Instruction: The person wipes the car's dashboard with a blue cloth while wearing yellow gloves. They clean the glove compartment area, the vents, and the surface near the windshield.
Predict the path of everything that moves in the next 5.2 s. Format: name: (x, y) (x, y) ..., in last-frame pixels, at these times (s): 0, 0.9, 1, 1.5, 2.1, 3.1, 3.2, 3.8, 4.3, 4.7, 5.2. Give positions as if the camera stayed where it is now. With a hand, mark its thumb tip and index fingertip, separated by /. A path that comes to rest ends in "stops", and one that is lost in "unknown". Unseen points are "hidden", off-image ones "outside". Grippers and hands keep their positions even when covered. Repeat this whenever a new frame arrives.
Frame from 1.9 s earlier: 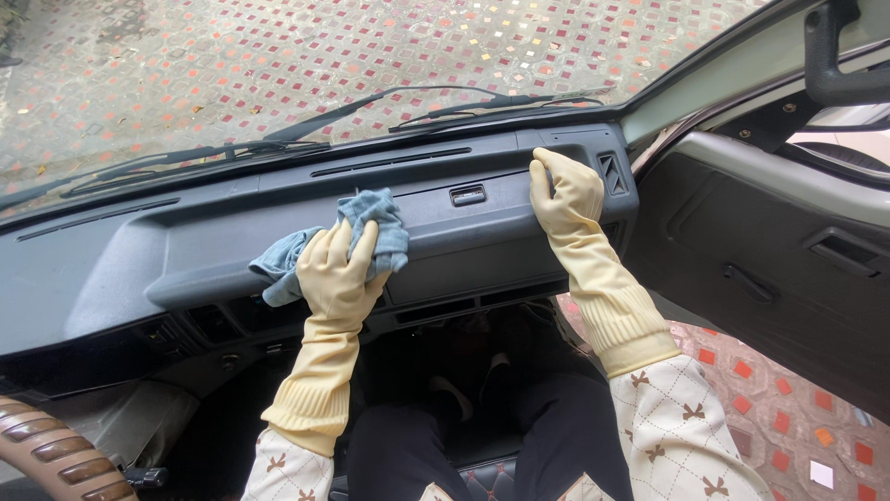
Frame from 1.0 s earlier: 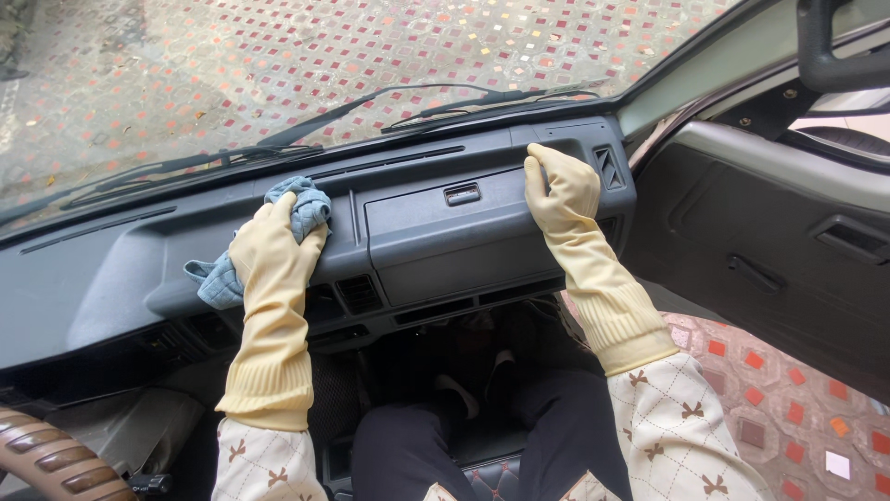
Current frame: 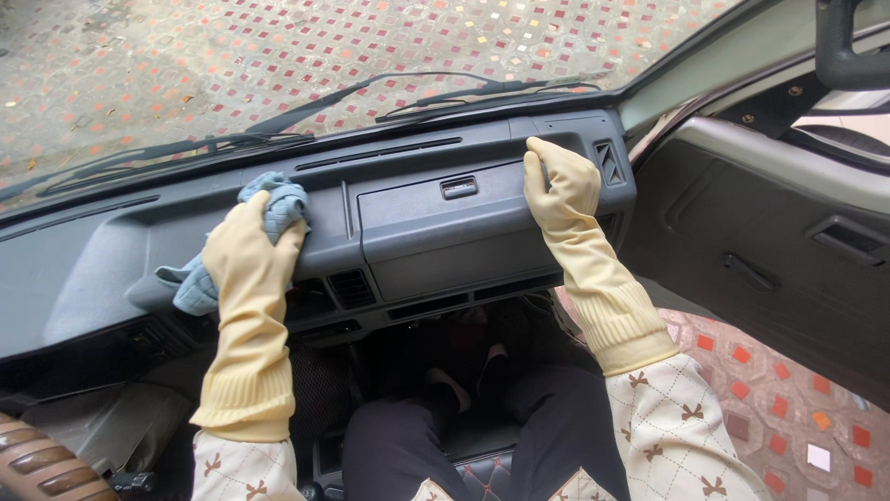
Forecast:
blue cleaning cloth: (250, 237) (230, 246) (233, 244) (230, 245) (256, 263) (294, 226) (305, 223) (203, 248) (302, 267) (321, 247) (347, 203)
left hand: (301, 225)/(268, 195) (292, 229)/(253, 199) (293, 230)/(254, 200) (288, 227)/(251, 198) (316, 272)/(268, 237) (347, 216)/(312, 186) (361, 212)/(323, 179) (264, 228)/(209, 200) (358, 288)/(307, 255) (384, 256)/(363, 217) (412, 199)/(393, 164)

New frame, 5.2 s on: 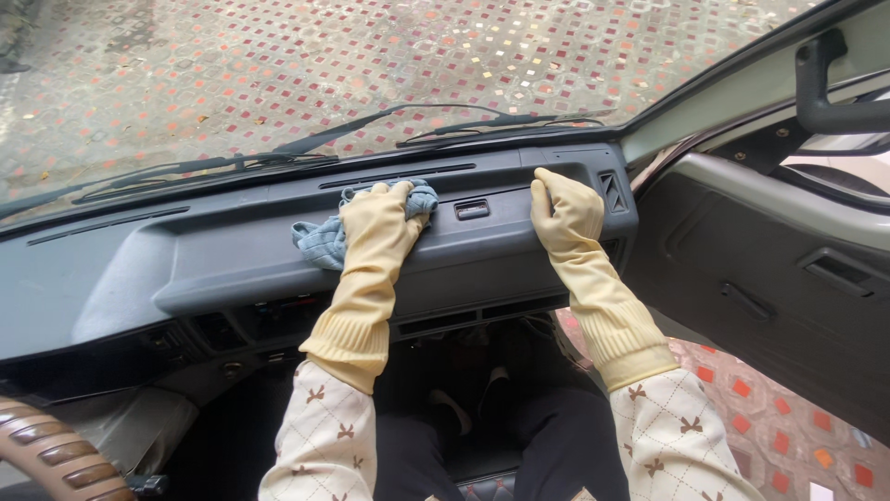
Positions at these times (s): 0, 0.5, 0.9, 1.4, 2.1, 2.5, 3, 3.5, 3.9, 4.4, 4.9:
blue cleaning cloth: (364, 223) (385, 244) (382, 219) (404, 248) (458, 217) (463, 298) (468, 246) (432, 228) (372, 237) (419, 185) (517, 150)
left hand: (426, 221)/(409, 188) (443, 261)/(433, 229) (439, 214)/(422, 199) (468, 272)/(448, 226) (516, 242)/(509, 198) (488, 322)/(508, 316) (492, 296)/(516, 255) (406, 236)/(395, 188) (297, 242)/(283, 225) (289, 237)/(273, 222) (290, 233)/(277, 221)
right hand: (537, 182)/(534, 170) (537, 186)/(535, 174) (535, 185)/(533, 173) (536, 188)/(534, 176) (535, 186)/(532, 174) (538, 188)/(536, 178) (537, 187)/(536, 176) (526, 194)/(533, 168) (388, 280)/(367, 223) (435, 199)/(440, 188) (532, 139)/(548, 128)

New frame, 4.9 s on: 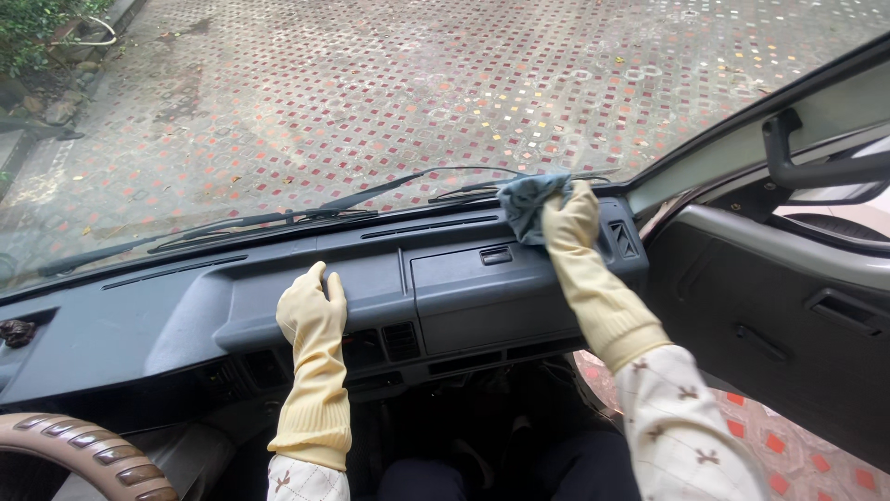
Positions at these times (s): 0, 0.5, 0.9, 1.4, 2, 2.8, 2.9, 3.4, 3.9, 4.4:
blue cleaning cloth: (535, 205) (384, 246) (561, 213) (569, 225) (453, 260) (600, 228) (595, 233) (597, 229) (602, 215) (606, 254)
right hand: (548, 195)/(562, 186) (387, 263)/(364, 252) (573, 219)/(549, 207) (575, 249)/(554, 226) (438, 289)/(427, 251) (588, 239)/(602, 212) (575, 244)/(589, 207) (585, 233)/(594, 201) (584, 210)/(581, 189) (571, 251)/(573, 240)

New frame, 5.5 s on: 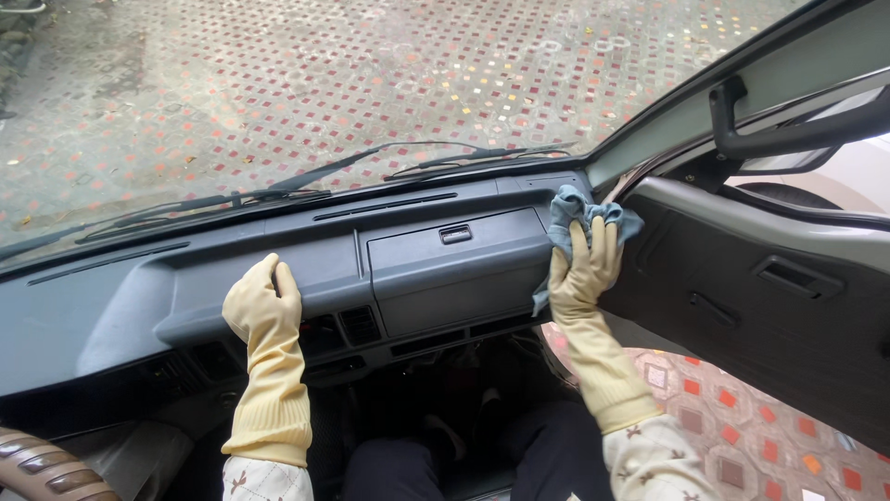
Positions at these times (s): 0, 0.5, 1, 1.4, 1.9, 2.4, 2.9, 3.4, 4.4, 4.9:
blue cleaning cloth: (584, 232) (448, 271) (591, 250) (592, 286) (568, 247) (566, 207) (414, 251) (516, 186) (554, 172) (545, 179)
right hand: (551, 254)/(569, 224) (410, 293)/(401, 281) (537, 274)/(540, 258) (579, 292)/(612, 278) (552, 256)/(562, 225) (542, 201)/(543, 185) (378, 262)/(381, 250) (505, 179)/(498, 169) (554, 135)/(570, 124) (522, 168)/(515, 163)

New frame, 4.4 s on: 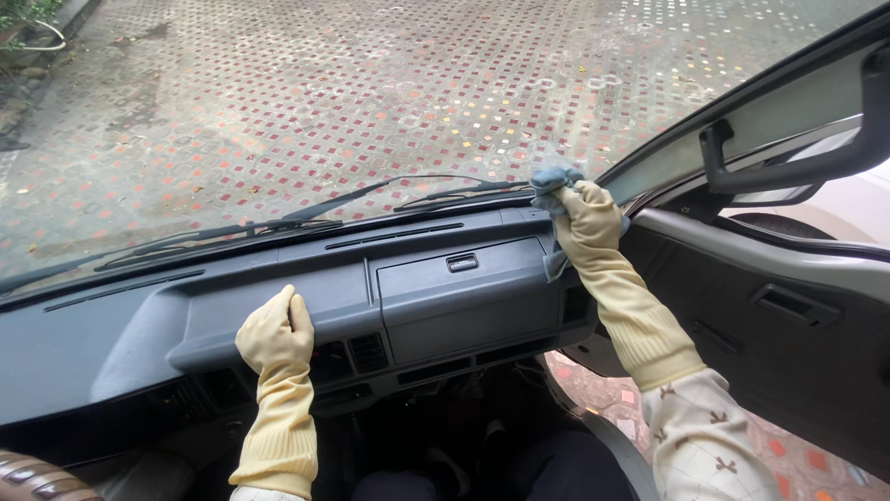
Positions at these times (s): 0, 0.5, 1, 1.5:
blue cleaning cloth: (563, 203) (553, 209) (561, 145) (488, 215)
right hand: (563, 169)/(577, 159) (530, 199)/(523, 194) (541, 153)/(539, 133) (457, 219)/(449, 210)

